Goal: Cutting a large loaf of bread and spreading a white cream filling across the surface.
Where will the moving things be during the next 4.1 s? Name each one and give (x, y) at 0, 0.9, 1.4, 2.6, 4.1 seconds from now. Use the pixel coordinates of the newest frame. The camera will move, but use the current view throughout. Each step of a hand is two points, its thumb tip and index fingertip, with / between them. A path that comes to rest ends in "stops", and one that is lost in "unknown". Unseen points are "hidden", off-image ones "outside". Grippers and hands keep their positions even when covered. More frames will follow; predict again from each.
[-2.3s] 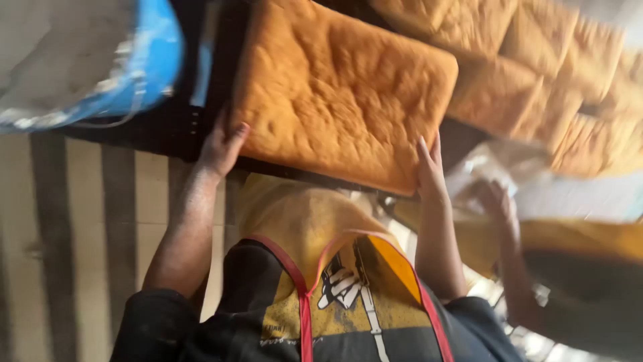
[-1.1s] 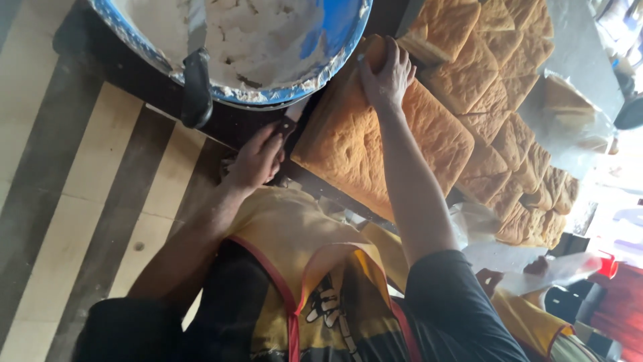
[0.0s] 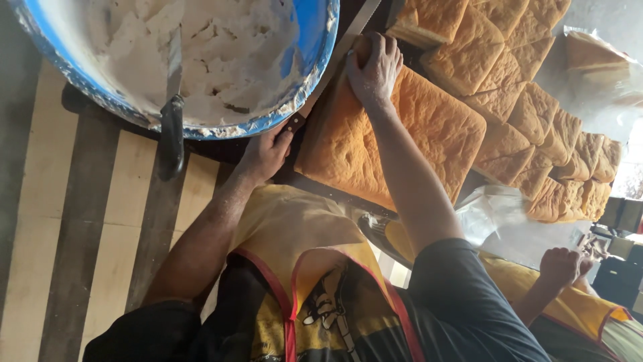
large rectangular bread loaf: (392, 131) (395, 130) (394, 132) (416, 138) (408, 123)
long bread knife with dark handle: (327, 72) (326, 85) (312, 104) (334, 108) (326, 111)
left hand: (291, 132)/(294, 111) (279, 140)/(286, 125) (270, 146)/(277, 131) (310, 128)/(316, 112) (316, 126)/(320, 116)
right hand: (352, 53)/(369, 31) (355, 53)/(367, 39) (357, 53)/(365, 41) (344, 102)/(367, 67) (331, 144)/(349, 103)

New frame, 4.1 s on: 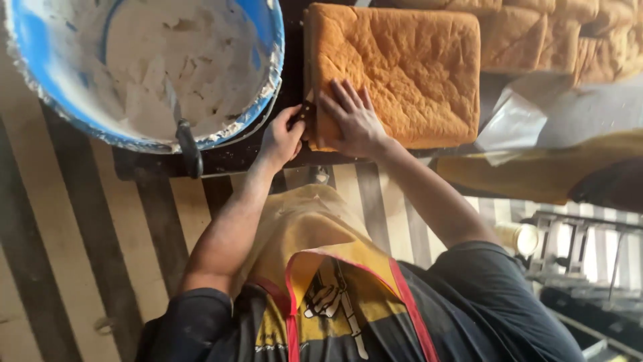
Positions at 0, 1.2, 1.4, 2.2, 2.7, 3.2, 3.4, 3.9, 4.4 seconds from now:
large rectangular bread loaf: (394, 78) (390, 82) (387, 81) (395, 95) (400, 87) (410, 87) (413, 84) (409, 99) (406, 92)
long bread knife with dark handle: (306, 106) (295, 147) (299, 135) (311, 169) (326, 162) (335, 172) (336, 175) (347, 185) (348, 178)
left hand: (303, 124)/(305, 112) (266, 207)/(268, 186) (287, 164)/(289, 152) (301, 208)/(305, 196) (322, 177)/(323, 176) (332, 196)/(332, 189) (329, 218)/(329, 208) (341, 222)/(342, 217) (345, 242)/(341, 227)
right hand: (326, 134)/(325, 87) (318, 145)/(320, 100) (317, 145)/(316, 100) (318, 131)/(319, 94) (318, 133)/(316, 95) (324, 134)/(318, 99) (322, 130)/(318, 96) (321, 135)/(317, 106) (414, 46)/(425, 11)

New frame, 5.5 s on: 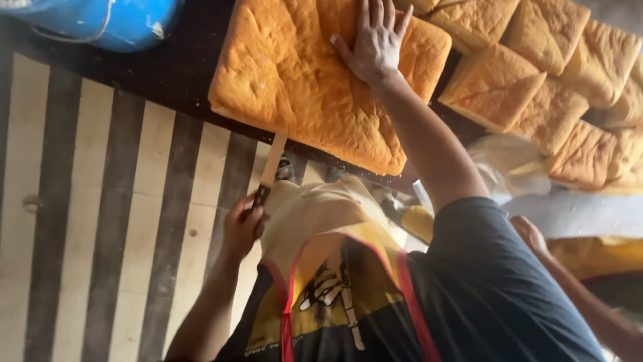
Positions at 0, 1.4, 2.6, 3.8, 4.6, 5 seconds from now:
large rectangular bread loaf: (330, 75) hidden hidden (309, 86) (301, 86) (301, 88)
long bread knife with dark handle: (273, 159) (287, 168) (279, 144) (289, 169) (285, 169) (292, 165)
left hand: (262, 205)/(265, 189) (279, 210)/(280, 199) (275, 169)/(272, 154) (279, 202)/(281, 190) (275, 198)/(280, 183) (286, 180)/(290, 172)

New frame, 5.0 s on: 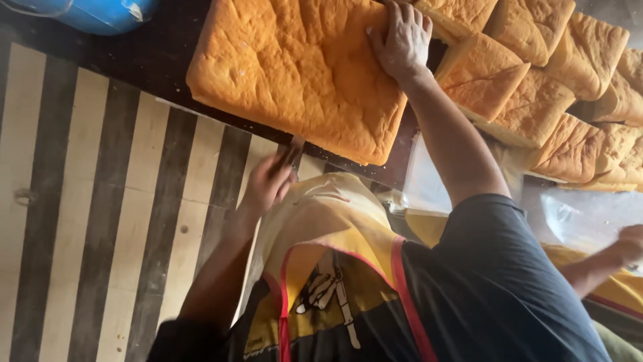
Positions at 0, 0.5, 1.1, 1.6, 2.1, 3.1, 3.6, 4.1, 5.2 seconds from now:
large rectangular bread loaf: (303, 70) (301, 68) (303, 66) (296, 51) (296, 56) (294, 76) (292, 65) (298, 53) (312, 44)
long bread knife with dark handle: (294, 149) (294, 151) (302, 147) (296, 140) (307, 138) (315, 146) (312, 158) (317, 161) (329, 139)
left hand: (288, 164)/(292, 157) (282, 181)/(286, 171) (289, 175)/(294, 166) (280, 174)/(284, 162) (297, 165)/(300, 156) (311, 166)/(312, 156) (308, 172)/(311, 157) (303, 192)/(308, 177) (323, 153)/(327, 138)
right hand: (370, 28)/outside (371, 26)/outside (375, 25)/(397, 0) (388, 28)/outside (390, 29)/(417, 2) (383, 37)/(412, 9) (387, 35)/(417, 10) (399, 34)/(425, 12) (406, 40)/(422, 11)

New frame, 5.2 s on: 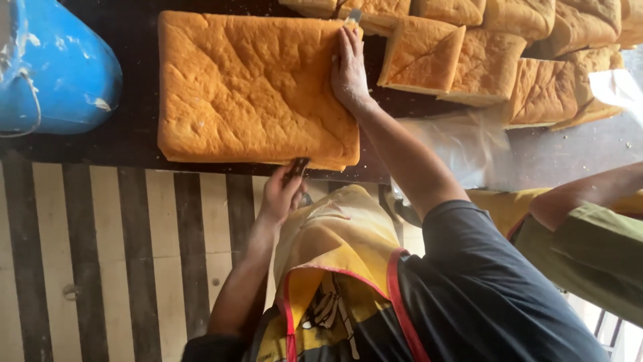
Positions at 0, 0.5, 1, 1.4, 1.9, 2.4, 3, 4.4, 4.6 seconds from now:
large rectangular bread loaf: (259, 90) (267, 89) (269, 81) (273, 73) (286, 65) (279, 77) (260, 83) (264, 88) (260, 95)
long bread knife with dark handle: (300, 166) (298, 170) (288, 169) (286, 153) (290, 142) (287, 153) (293, 155) (319, 169) (321, 177)
left hand: (298, 180)/(299, 166) (293, 191)/(293, 175) (280, 197)/(282, 184) (287, 160)/(289, 152) (293, 156)/(295, 152) (286, 165)/(289, 158) (265, 181)/(269, 171) (257, 207)/(267, 196) (271, 205)/(283, 194)
right hand: (340, 57)/(343, 28) (344, 56)/(345, 28) (346, 58)/(343, 28) (325, 132)/(333, 93) (330, 145)/(339, 109) (325, 147)/(334, 115) (318, 137)/(327, 111) (325, 141)/(328, 119) (328, 144)/(330, 123)

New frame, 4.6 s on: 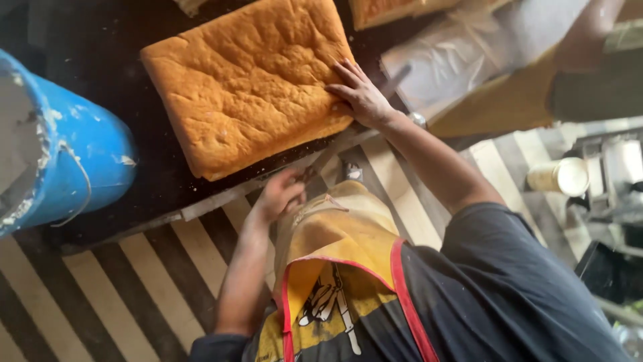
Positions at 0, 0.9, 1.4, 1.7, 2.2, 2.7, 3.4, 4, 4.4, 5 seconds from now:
large rectangular bread loaf: (249, 85) (286, 76) (303, 151) (303, 151) (273, 83) (273, 90) (268, 85) (270, 99) (273, 88) (289, 71)
golden bread crust layer: hidden hidden (279, 77) outside outside stops
long bread knife with dark handle: (337, 146) (174, 121) (168, 124) (165, 126) (158, 130) stops
left hand: (301, 187)/(308, 173) (202, 177)/(192, 169) (198, 103)/(183, 79) unknown
right hand: (332, 108)/(326, 86) (372, 47)/(371, 41) (369, 25)/(360, 11) outside (390, 76)/(389, 62) (373, 81)/(373, 73) (368, 74)/(361, 59) (359, 73)/(373, 32) (332, 93)/(332, 43) (59, 21)/(62, 10)

